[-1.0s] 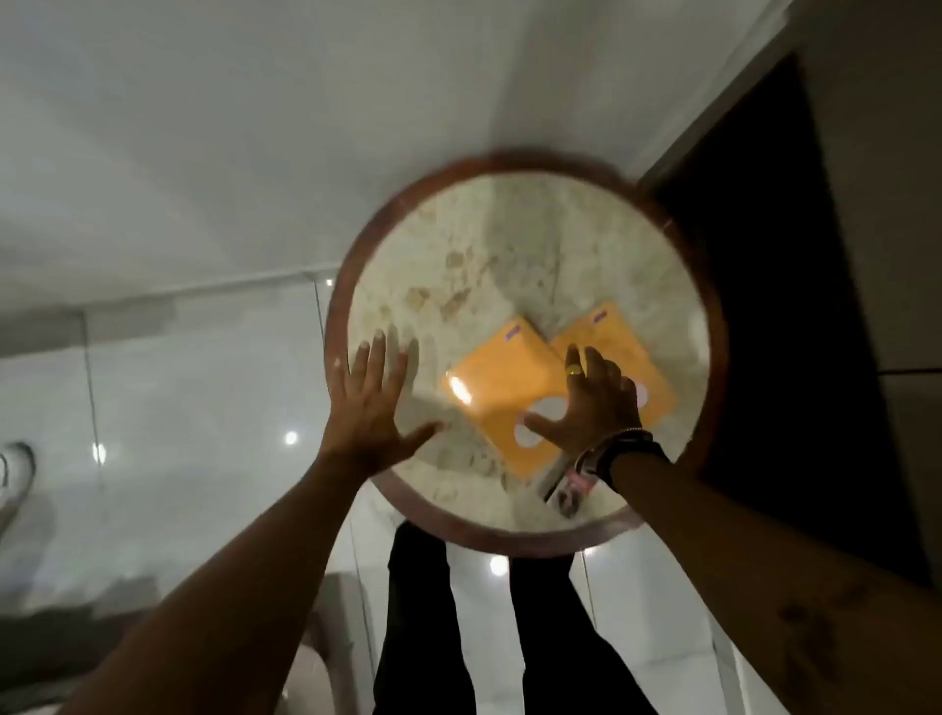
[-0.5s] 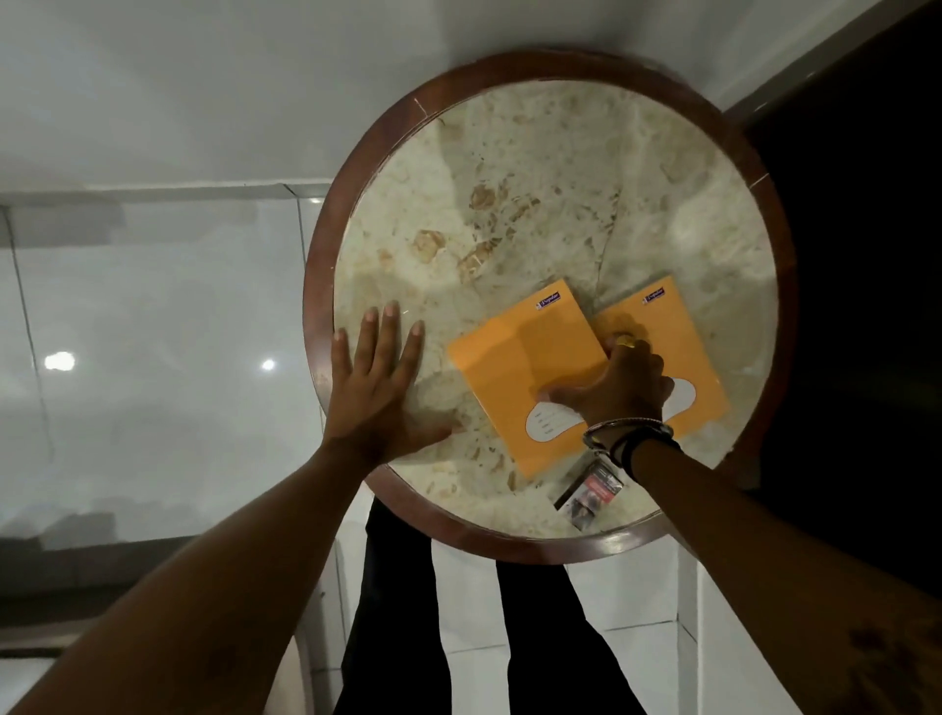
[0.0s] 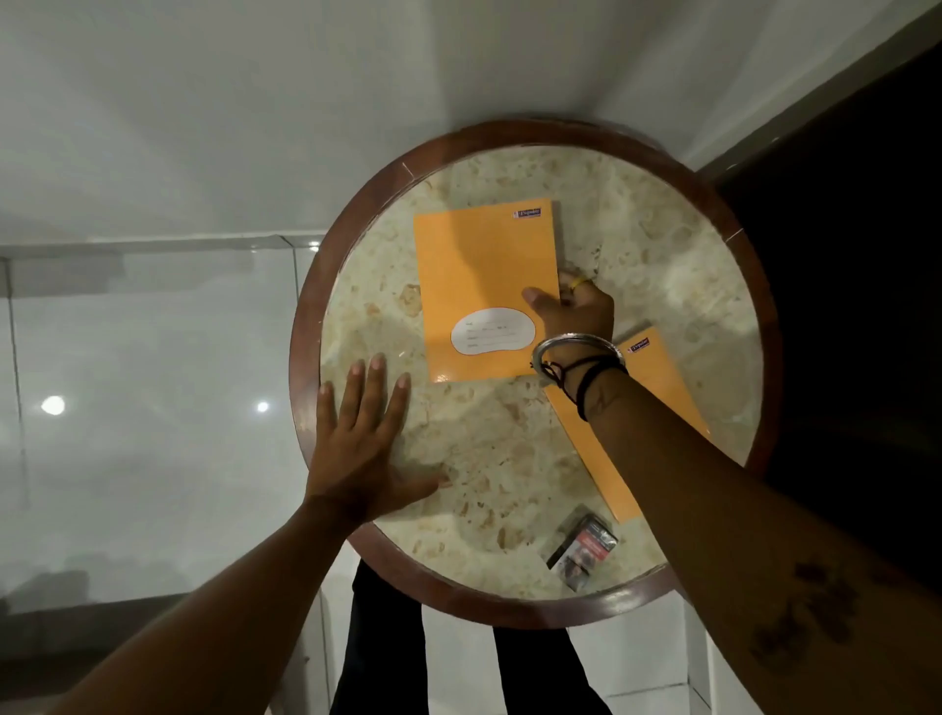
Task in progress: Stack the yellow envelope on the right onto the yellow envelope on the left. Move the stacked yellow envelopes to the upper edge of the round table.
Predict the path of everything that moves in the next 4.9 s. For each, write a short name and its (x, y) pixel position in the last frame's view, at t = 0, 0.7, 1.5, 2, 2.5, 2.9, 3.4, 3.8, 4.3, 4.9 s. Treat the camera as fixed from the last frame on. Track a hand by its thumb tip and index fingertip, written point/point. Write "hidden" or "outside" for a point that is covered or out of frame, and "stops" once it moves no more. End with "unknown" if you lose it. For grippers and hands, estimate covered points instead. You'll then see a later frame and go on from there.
yellow envelope with white label: (489, 292) (491, 312) (491, 312) hidden hidden hidden hidden hidden hidden hidden
yellow envelope with white label: (629, 420) (629, 424) (671, 341) (486, 303) (490, 307) (515, 291) (572, 280) (628, 235) (629, 241) (637, 243)
left hand: (444, 474)/(396, 369) (443, 475)/(394, 374) (443, 475)/(393, 372) (445, 472)/(395, 371) (470, 374)/(427, 335) (481, 251)/(456, 267) (532, 293)/(499, 246) (606, 223)/(564, 218) (607, 235)/(565, 230) (536, 303)/(476, 266)
right hand: (529, 295)/(540, 288) (601, 427)/(678, 385) (696, 351)/(702, 331) (521, 303)/(537, 298) (521, 297)/(564, 283) (547, 283)/(568, 268) (606, 311)/(620, 289) (666, 241)/(666, 252) (664, 245)/(676, 254) (674, 335)/(682, 347)

